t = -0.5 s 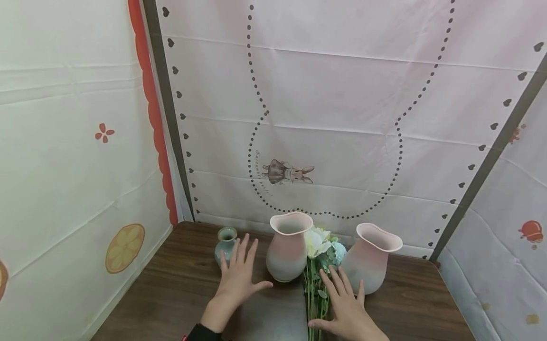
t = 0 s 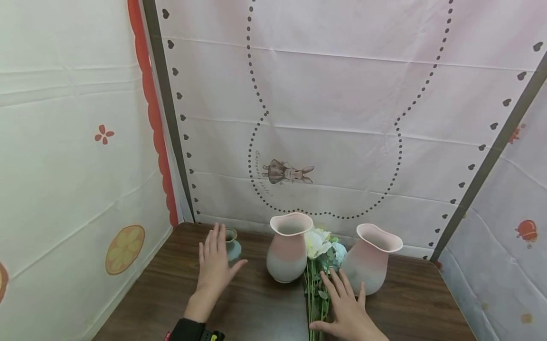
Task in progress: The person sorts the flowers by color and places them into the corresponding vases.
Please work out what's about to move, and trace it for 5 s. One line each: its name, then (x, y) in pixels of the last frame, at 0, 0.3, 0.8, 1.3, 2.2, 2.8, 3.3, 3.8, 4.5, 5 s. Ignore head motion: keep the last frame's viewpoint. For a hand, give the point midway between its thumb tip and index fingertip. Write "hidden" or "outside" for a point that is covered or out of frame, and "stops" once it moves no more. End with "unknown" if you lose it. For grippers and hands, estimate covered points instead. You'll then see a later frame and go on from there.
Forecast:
left hand: (226, 241) (211, 239) (213, 246) stops

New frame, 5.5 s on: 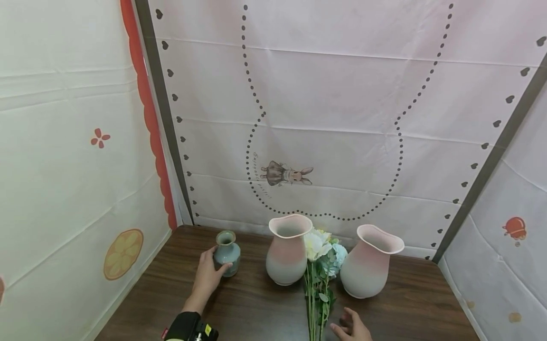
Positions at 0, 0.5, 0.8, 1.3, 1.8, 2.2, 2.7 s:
right hand: (324, 314) (322, 315) (322, 315) (319, 316) (314, 318) stops

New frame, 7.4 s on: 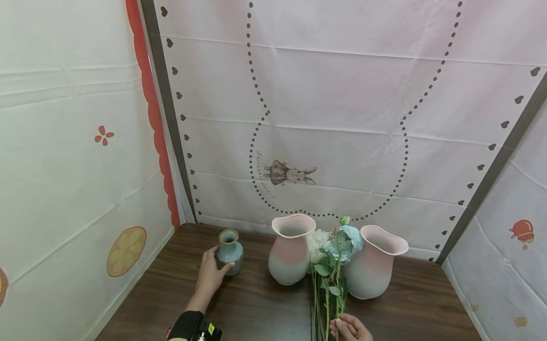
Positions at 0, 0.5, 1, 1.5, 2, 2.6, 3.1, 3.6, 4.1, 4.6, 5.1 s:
light blue rose sprig: (340, 269) (341, 269) (340, 269) (340, 269) (341, 269) (340, 269) (341, 263) (359, 253) (367, 244) stops
left hand: (215, 253) (213, 249) (246, 262) (304, 308) (318, 322) (311, 328) (310, 331) (306, 333) stops
right hand: (322, 312) (323, 313) (323, 313) (323, 313) (325, 314) (326, 314) (333, 311) (348, 303) (354, 295) stops

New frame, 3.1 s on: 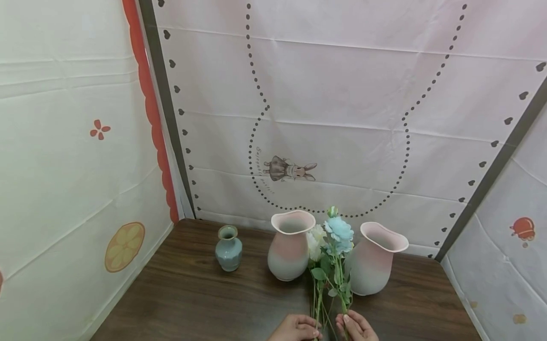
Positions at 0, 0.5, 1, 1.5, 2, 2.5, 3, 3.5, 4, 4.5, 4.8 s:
light blue rose sprig: (340, 260) (358, 251) (366, 242) (366, 242) (366, 242) (367, 242) (380, 231) (412, 212) (459, 184) (474, 177) (475, 170)
left hand: (308, 328) (304, 329) (303, 330) (304, 331) (302, 330) (300, 329) (299, 329) (296, 328) stops
right hand: (332, 307) (346, 300) (353, 292) (353, 291) (353, 292) (354, 291) (363, 282) (383, 263) (408, 236) (417, 218) (419, 210)

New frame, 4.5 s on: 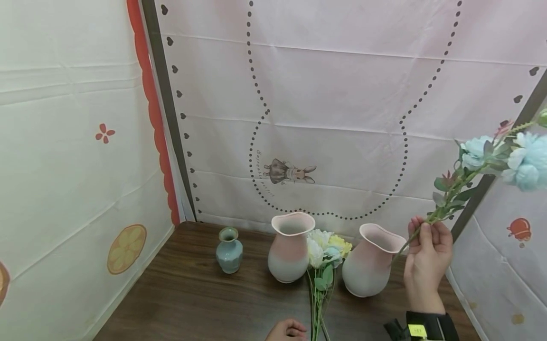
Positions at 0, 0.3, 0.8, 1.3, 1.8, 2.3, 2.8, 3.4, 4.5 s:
light blue rose sprig: (468, 177) (470, 171) (467, 166) (448, 169) (399, 192) (368, 226) stops
left hand: (294, 330) (294, 330) (294, 330) (294, 330) (293, 330) (292, 327) (283, 317) (272, 308) (218, 264)
right hand: (414, 219) (417, 211) (417, 203) (402, 207) (392, 216) (394, 220) (394, 222) (396, 224) (397, 226)

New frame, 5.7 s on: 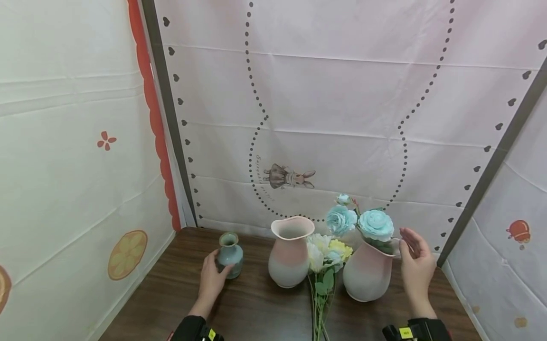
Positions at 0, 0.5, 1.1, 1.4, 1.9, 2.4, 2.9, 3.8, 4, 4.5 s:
light blue rose sprig: (323, 286) (323, 286) (323, 286) (323, 286) (323, 286) (325, 285) (326, 285) (336, 282) (337, 279) (340, 269)
right hand: (391, 232) (397, 240) (385, 267) (365, 274) (338, 286) (313, 302) (313, 308) (323, 305) (324, 303) (326, 297)

